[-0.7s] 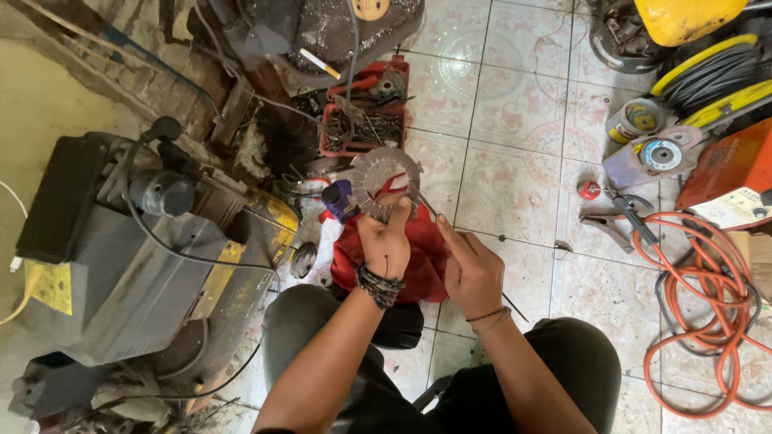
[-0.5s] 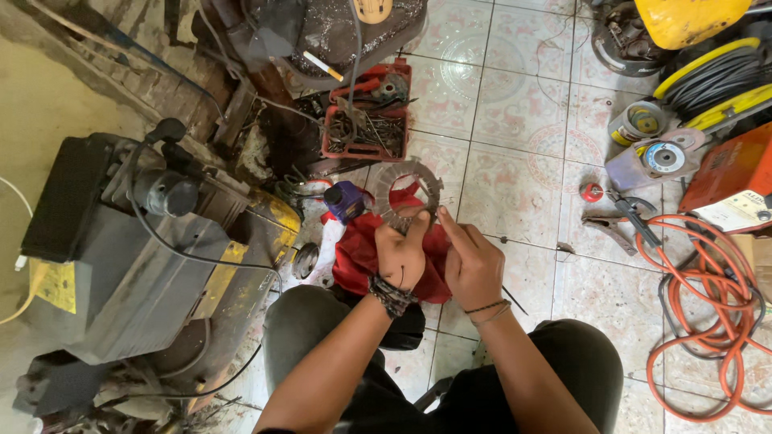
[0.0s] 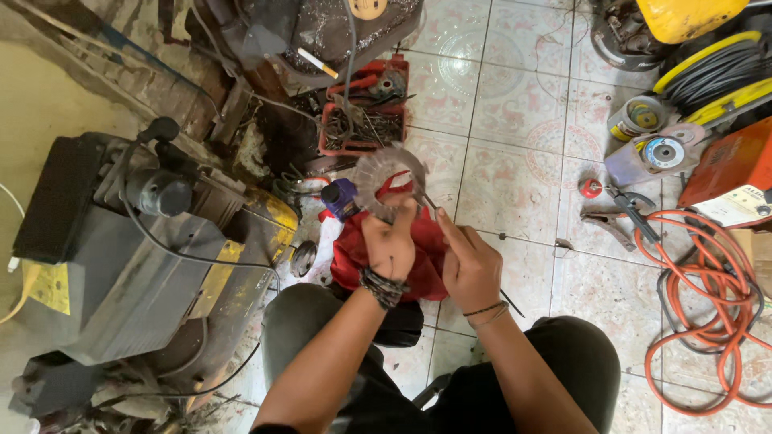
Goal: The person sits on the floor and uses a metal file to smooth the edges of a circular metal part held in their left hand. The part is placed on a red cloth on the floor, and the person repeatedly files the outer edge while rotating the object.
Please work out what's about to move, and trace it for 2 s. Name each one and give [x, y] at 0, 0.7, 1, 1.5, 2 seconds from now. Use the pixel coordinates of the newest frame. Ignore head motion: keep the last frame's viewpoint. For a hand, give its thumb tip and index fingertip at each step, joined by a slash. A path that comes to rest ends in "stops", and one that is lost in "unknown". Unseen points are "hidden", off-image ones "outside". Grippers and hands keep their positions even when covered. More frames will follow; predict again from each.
toothed metal ring (clutch plate): [390, 183] [381, 176] [395, 189] [402, 197] [350, 169]
left hand: [411, 201]/[417, 215] [394, 210]/[395, 209] [414, 203]/[418, 205] [426, 211]/[430, 218] [372, 193]/[374, 195]

